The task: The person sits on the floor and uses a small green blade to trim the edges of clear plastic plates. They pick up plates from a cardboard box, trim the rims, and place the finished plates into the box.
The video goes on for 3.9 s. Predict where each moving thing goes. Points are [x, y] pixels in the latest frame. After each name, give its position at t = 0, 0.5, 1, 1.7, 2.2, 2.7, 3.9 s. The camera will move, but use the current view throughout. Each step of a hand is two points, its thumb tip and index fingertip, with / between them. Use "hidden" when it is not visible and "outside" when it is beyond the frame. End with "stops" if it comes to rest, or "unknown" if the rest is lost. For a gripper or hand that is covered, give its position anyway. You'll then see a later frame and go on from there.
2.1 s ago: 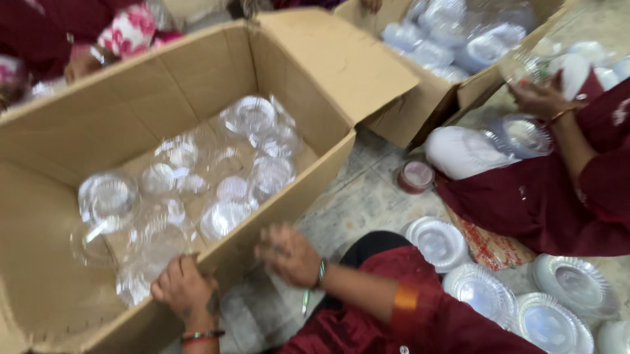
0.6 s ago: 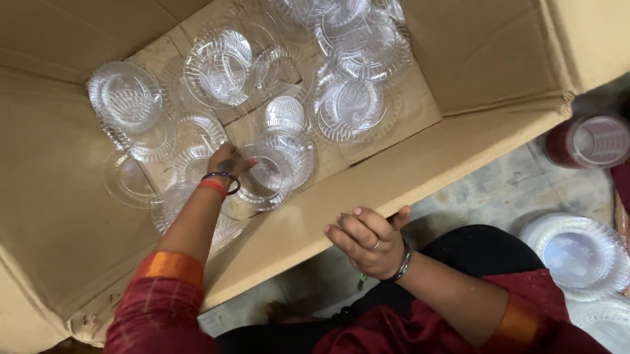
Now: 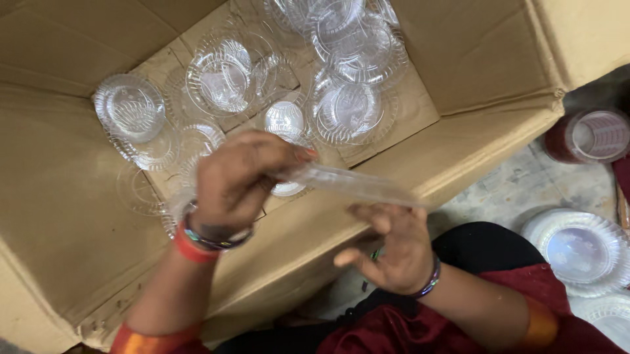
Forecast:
stack of clear plastic plates: [349, 184] [357, 134] [414, 101] [358, 141] [342, 187] [324, 178] [517, 173]
left hand: [277, 158]/[291, 155] [289, 140]/[297, 128] [266, 151]/[261, 138] [335, 197]/[334, 186] [281, 148]/[291, 125] [280, 151]/[286, 117] [278, 165]/[254, 139]
right hand: [338, 257]/[364, 214] [408, 130]/[433, 114] [472, 136]/[490, 125] [457, 165]/[452, 118] [429, 251]/[421, 169] [405, 202]/[405, 172] [529, 160]/[525, 138]

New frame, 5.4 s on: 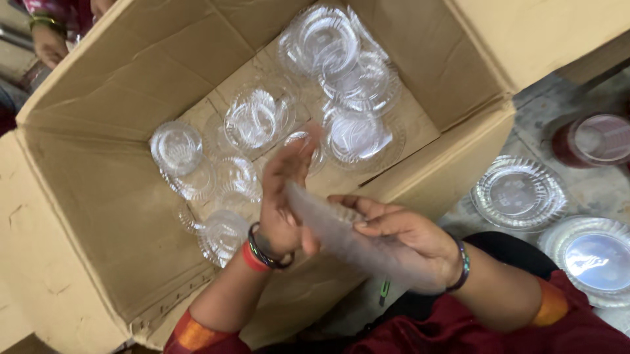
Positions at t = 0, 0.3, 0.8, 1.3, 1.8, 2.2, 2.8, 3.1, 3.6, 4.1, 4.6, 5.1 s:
bunch of clear fluted plates: [359, 239] [334, 180] [341, 170] [318, 176] [547, 154] [524, 181] hidden hidden hidden hidden hidden hidden
bunch of clear fluted plates: [357, 135] [357, 135] [357, 135] [357, 135] [357, 135] [357, 135] [357, 135] [350, 128] [261, 142] [305, 279] [369, 232] [363, 316]
left hand: [312, 242]/[294, 162] [280, 187]/[279, 156] [289, 173]/[286, 137] [242, 181]/[293, 127] [293, 176]/[295, 130] [296, 163]/[278, 150] [350, 141]/[333, 152] [346, 134]/[324, 137] [249, 175]/[220, 152] [264, 289]/[247, 252] [327, 262]/[338, 240] [265, 304]/[245, 245]
right hand: [367, 219]/[339, 204] [415, 195]/[367, 182] [385, 225]/[374, 207] [372, 219]/[355, 199] [618, 154]/[619, 129] [553, 174]/[561, 153] [498, 187]/[511, 153] [509, 151]/[532, 110] [406, 163]/[416, 126] [374, 195]/[360, 174] [432, 174]/[382, 148] [374, 235]/[359, 175]

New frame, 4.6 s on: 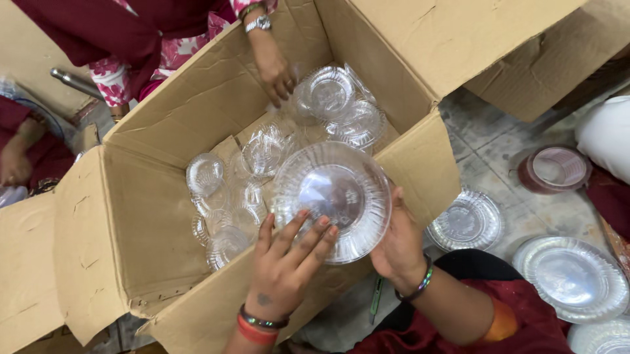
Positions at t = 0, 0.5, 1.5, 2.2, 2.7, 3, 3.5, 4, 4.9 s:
bunch of clear fluted plates: [331, 202] [322, 246] outside outside outside [601, 302] [469, 217] hidden hidden
left hand: [316, 256]/[325, 236] [264, 282]/[252, 237] [452, 314]/[434, 278] outside/[490, 333] outside/[494, 347] outside outside [354, 267]/[345, 259] [290, 170]/[287, 166]
right hand: [399, 186]/[364, 168] [351, 230]/[343, 187] outside/[528, 352] outside outside outside [465, 248]/[455, 240] [400, 321]/[388, 280] [483, 217]/[501, 194]

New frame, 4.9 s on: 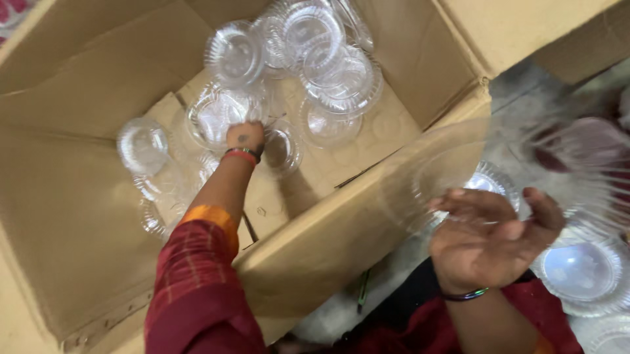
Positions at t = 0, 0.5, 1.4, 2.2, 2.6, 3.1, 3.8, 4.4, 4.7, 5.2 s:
stack of clear plastic plates: [482, 192] [482, 192] [482, 192] [482, 192] [482, 192] [482, 192] [482, 192] [482, 192] [462, 188] [482, 204]
bunch of clear fluted plates: [222, 115] [345, 214] [373, 273] [373, 232] [481, 144] [480, 149] [381, 252] [531, 177] [459, 178] hidden
left hand: [258, 133]/[253, 127] [299, 291]/[303, 278] [295, 266]/[265, 204] [259, 222]/[261, 196] [223, 153]/[206, 147] [169, 151]/[168, 147] [310, 240]/[274, 193] [424, 221]/[411, 202] [428, 183]/[415, 177] [479, 277]/[480, 245]
right hand: [514, 224]/[538, 192] [465, 268]/[438, 172] [510, 325]/[429, 197] [435, 224]/[479, 183] [505, 169]/[545, 130] [490, 173]/[526, 140] [457, 269]/[448, 191] [572, 165]/[579, 147] [489, 165]/[496, 145] [531, 137]/[555, 109]

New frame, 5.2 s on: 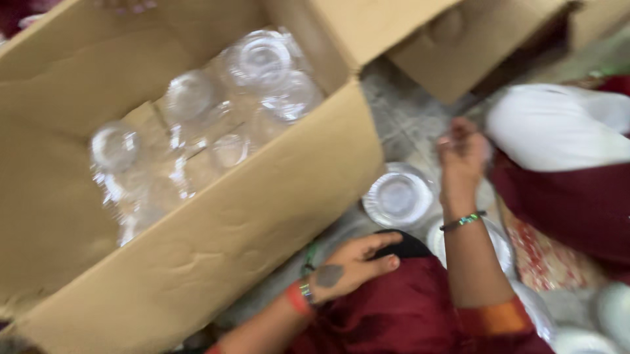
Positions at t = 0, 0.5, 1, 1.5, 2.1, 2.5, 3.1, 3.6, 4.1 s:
large open cardboard box: [187, 157] [192, 138] [209, 148] stops
bunch of clear fluted plates: [191, 95] [191, 95] [196, 102] [197, 124] outside outside outside outside [415, 241]
left hand: [387, 249]/[392, 227] [208, 100]/[203, 92] [206, 116]/[202, 109] [177, 175]/[179, 166] outside outside outside outside unknown
right hand: [432, 145]/[448, 125] [277, 167]/[279, 163] [291, 182]/[294, 180] [283, 197]/[285, 145] outside outside outside outside [418, 296]/[414, 278]

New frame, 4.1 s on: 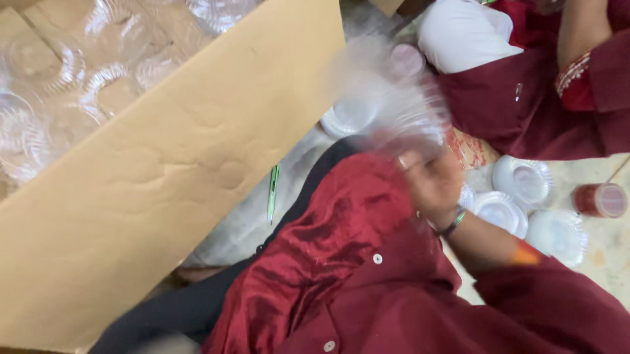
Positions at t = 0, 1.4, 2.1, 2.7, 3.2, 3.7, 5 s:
small green utility knife: [273, 193] [273, 193] [273, 193] [273, 193] [273, 193] [266, 188] [434, 265]
stack of clear plastic plates: [348, 114] [352, 122] [456, 150] [331, 257] [345, 256] [327, 263] [380, 271]
right hand: [389, 161]/[384, 149] [362, 107]/[372, 98] [478, 152]/[528, 108] [362, 278]/[357, 211] [343, 200]/[325, 196] [274, 188]/[269, 183] [426, 282]/[410, 255]

